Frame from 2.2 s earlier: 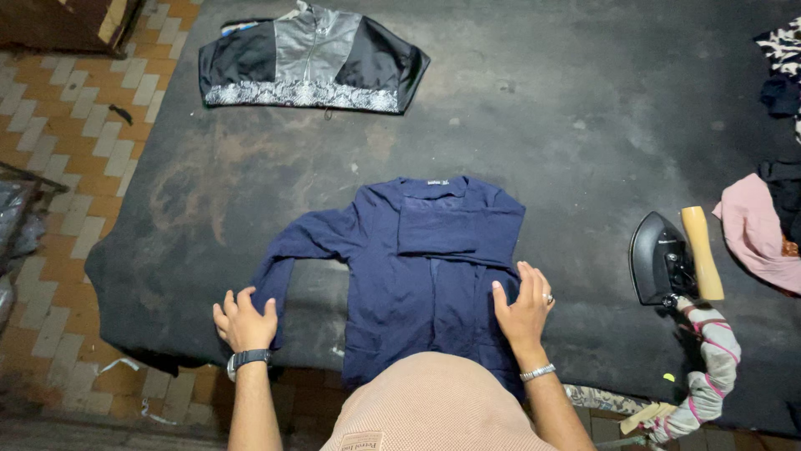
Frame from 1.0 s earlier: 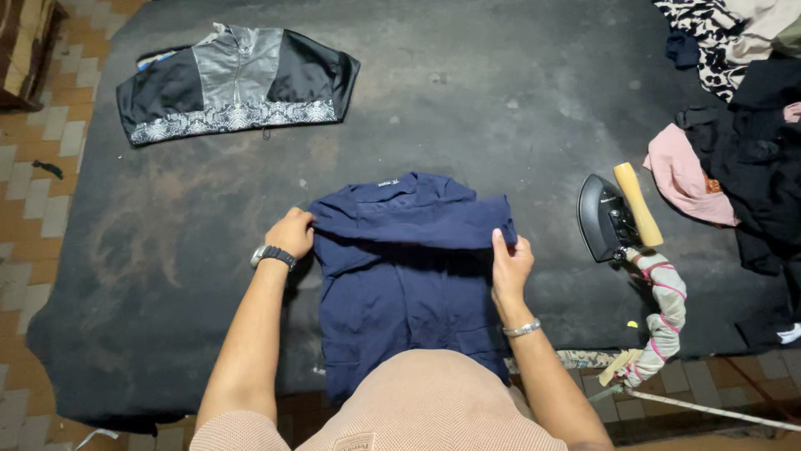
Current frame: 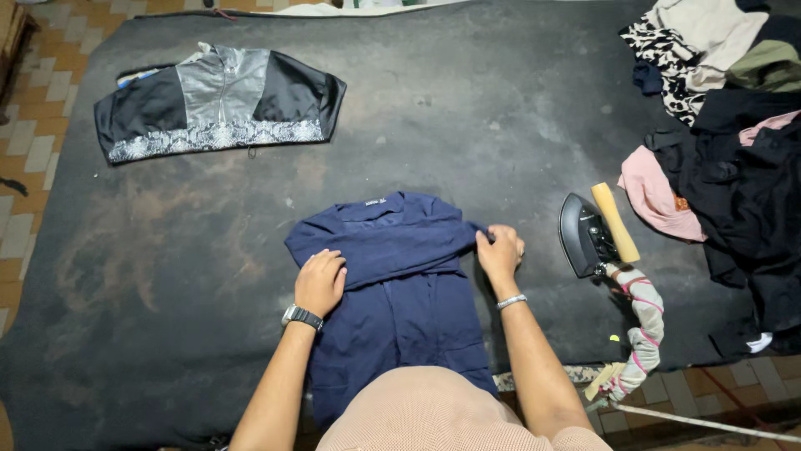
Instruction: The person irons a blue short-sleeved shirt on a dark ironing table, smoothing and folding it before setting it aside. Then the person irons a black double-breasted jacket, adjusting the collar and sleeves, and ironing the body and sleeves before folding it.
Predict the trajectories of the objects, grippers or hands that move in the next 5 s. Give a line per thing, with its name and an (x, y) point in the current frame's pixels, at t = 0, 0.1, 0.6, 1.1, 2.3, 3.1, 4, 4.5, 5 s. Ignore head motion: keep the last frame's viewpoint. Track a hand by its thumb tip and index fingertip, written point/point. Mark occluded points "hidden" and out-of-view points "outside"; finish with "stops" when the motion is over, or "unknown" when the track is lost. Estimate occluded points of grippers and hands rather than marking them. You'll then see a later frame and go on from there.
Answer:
steam iron with wooden handle: (593, 233) (593, 233) (593, 233) (593, 233) (593, 233) (543, 227) (321, 246) (345, 264) (446, 215)
left hand: (345, 268)/(343, 259) (344, 273)/(337, 253) (346, 275)/(333, 247) (345, 273)/(332, 245) (345, 272)/(329, 242) (288, 309)/(284, 296) (283, 318)/(272, 307) stops
right hand: (479, 230)/(490, 225) (481, 223)/(486, 218) (488, 243)/(495, 242) (491, 226)/(496, 228) (443, 260)/(454, 232) (561, 233)/(566, 212) (326, 240)/(330, 224) (354, 259)/(354, 245) (451, 211)/(463, 197)

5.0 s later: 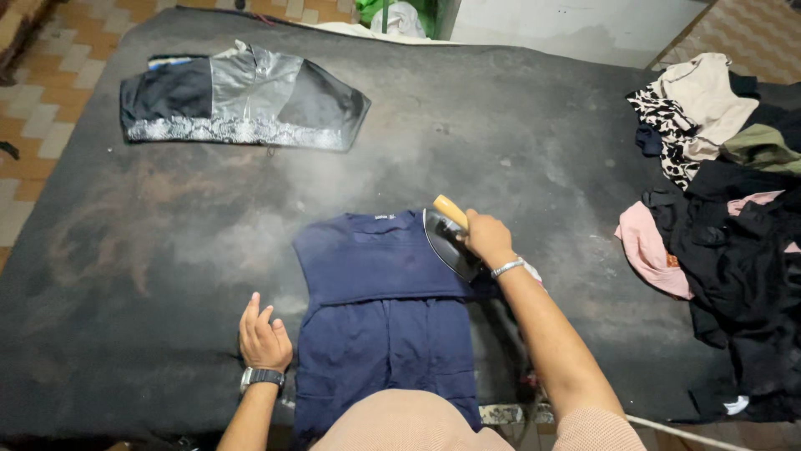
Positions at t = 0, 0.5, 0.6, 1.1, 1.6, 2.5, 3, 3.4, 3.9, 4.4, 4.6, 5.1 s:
steam iron with wooden handle: (453, 239) (443, 230) (427, 230) (376, 233) (468, 222) (560, 255) (560, 255) (560, 255) (560, 255) (539, 258) (484, 261) (364, 276)
left hand: (276, 318)/(269, 306) (282, 314)/(276, 302) (283, 316)/(278, 302) (282, 320)/(278, 305) (277, 318)/(275, 304) (378, 270)/(376, 255) (360, 275)/(354, 264) (392, 282)/(387, 260) (396, 264)/(393, 237) (260, 339)/(227, 318) stops
right hand: (457, 236)/(470, 224) (456, 224)/(463, 218) (438, 224)/(446, 213) (379, 227)/(386, 206) (483, 214)/(488, 203) (457, 261)/(467, 254) (416, 303)/(419, 291) (420, 299)/(424, 292) (495, 271)/(500, 271) (551, 248)/(554, 235) (495, 255)/(497, 238) (366, 276)/(361, 248)

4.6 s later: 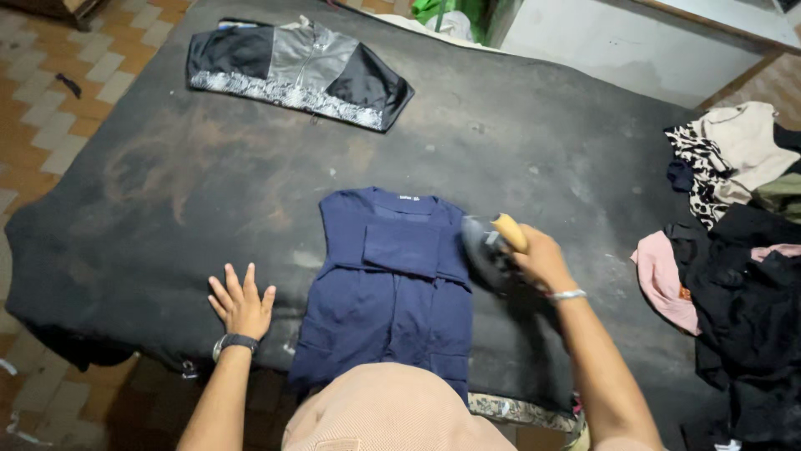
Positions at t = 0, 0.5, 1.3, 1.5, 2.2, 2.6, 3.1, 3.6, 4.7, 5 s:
steam iron with wooden handle: (497, 254) (380, 247) (525, 253) stops
left hand: (276, 283)/(250, 257) (274, 287)/(250, 260) (276, 316)/(266, 302) (293, 366)/(283, 353) (349, 369)/(347, 362) (393, 325)/(389, 331) (373, 388)/(370, 381) (314, 386)/(311, 380) (299, 344)/(299, 338) (282, 365)/(285, 361)
right hand: (508, 250)/(513, 234) (382, 247)/(383, 220) (482, 301)/(490, 294) (461, 375)/(470, 377) (446, 404)/(459, 403) (449, 405)/(453, 406) (443, 421)/(450, 422) (434, 415)/(437, 418) (425, 433)/(437, 416) (427, 433)/(441, 420)

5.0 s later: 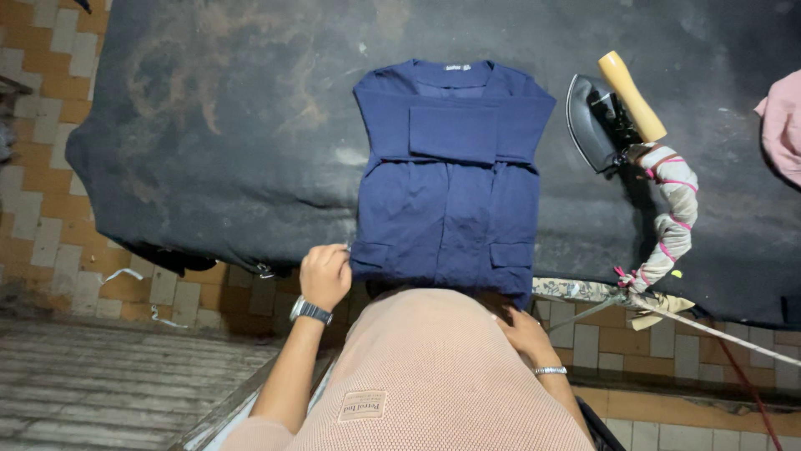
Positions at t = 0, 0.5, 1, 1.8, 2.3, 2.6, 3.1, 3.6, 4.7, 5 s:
navy blue shirt: (448, 178) (446, 178) (443, 185) (442, 189) (446, 185) (454, 135) (445, 127) stops
steam iron with wooden handle: (609, 118) (609, 118) (609, 118) (609, 118) (609, 118) (609, 118) (609, 118) (609, 118) (515, 115) (517, 82)
left hand: (344, 263)/(347, 259) (366, 255)/(357, 253) (370, 276)/(379, 276) (364, 279)/(387, 280) (359, 254)/(399, 249) (366, 142)/(403, 138) (347, 174)/(344, 169) (358, 181)/(356, 181) stops
right hand: (491, 315)/(504, 303) (518, 323)/(535, 325) (511, 290)/(525, 289) (517, 303)/(491, 288) (528, 272)/(503, 257) (543, 151)/(523, 153) (549, 174)/(554, 175) (527, 174)/(538, 179) (520, 116)/(539, 102) (518, 73)/(541, 65)

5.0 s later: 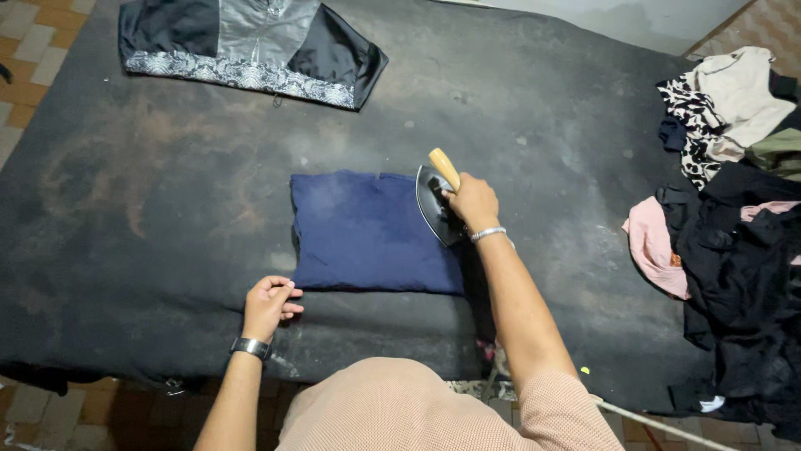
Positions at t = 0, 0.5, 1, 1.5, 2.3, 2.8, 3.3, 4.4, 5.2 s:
navy blue shirt: (374, 233) (374, 233) (374, 233) (374, 233) (374, 233) (374, 233) (374, 233) (374, 233) (410, 166)
steam iron with wooden handle: (442, 202) (431, 241) (410, 271) (360, 202) (320, 214) (329, 277) (404, 216) (540, 243) (540, 243)
left hand: (290, 283)/(290, 282) (286, 281)/(287, 280) (288, 278)/(289, 277) (291, 285)/(293, 284) (291, 288)/(292, 289) (248, 304)/(254, 308) (222, 335)/(225, 336) (355, 288)/(350, 269) (398, 142)/(430, 138)
right hand: (442, 194)/(460, 189) (438, 239)/(440, 229) (415, 274)/(416, 260) (364, 196)/(375, 183) (328, 213)/(326, 200) (335, 271)/(334, 262) (407, 217)/(407, 201) (478, 258)/(496, 262) (409, 272)/(440, 243)

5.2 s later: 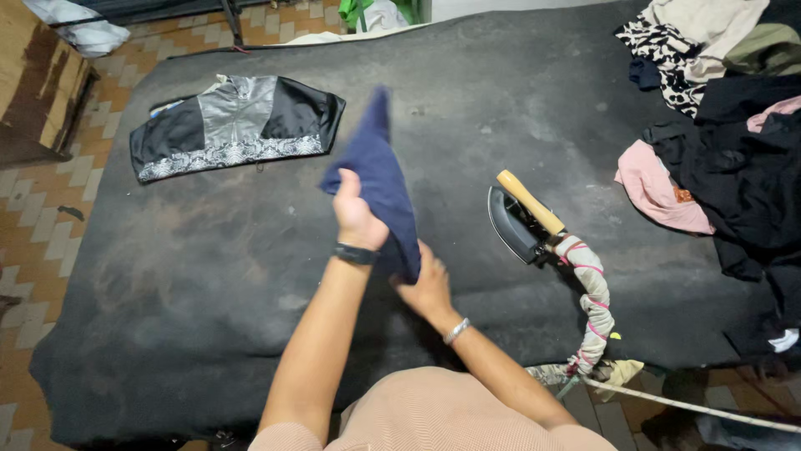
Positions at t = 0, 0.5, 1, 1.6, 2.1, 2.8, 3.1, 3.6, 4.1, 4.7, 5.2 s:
navy blue shirt: (378, 185) (390, 245) (391, 247) (391, 247) (391, 247) (391, 247) (391, 247) (398, 247) (359, 267) (199, 93) (222, 125)
steam iron with wooden handle: (523, 219) (523, 219) (511, 202) (333, 245) (422, 254) (498, 203) (538, 194) (551, 197) stops
left hand: (344, 168)/(372, 155) (315, 280)/(335, 265) (317, 305)/(313, 302) (310, 314)/(306, 315) (281, 312)/(276, 308) (238, 320)/(251, 315) (300, 291)/(301, 291) (336, 280)/(326, 298) (249, 269)/(265, 264) (76, 119)/(100, 102) (180, 349)/(170, 349)
right hand: (403, 281)/(425, 246) (473, 287)/(451, 269) (516, 202)/(529, 190) (337, 245)/(339, 227) (431, 250)/(428, 237) (510, 200)/(505, 188) (554, 183)/(556, 160) (456, 255)/(475, 244) (429, 241)/(426, 246) (273, 101)/(286, 88) (444, 296)/(453, 285)

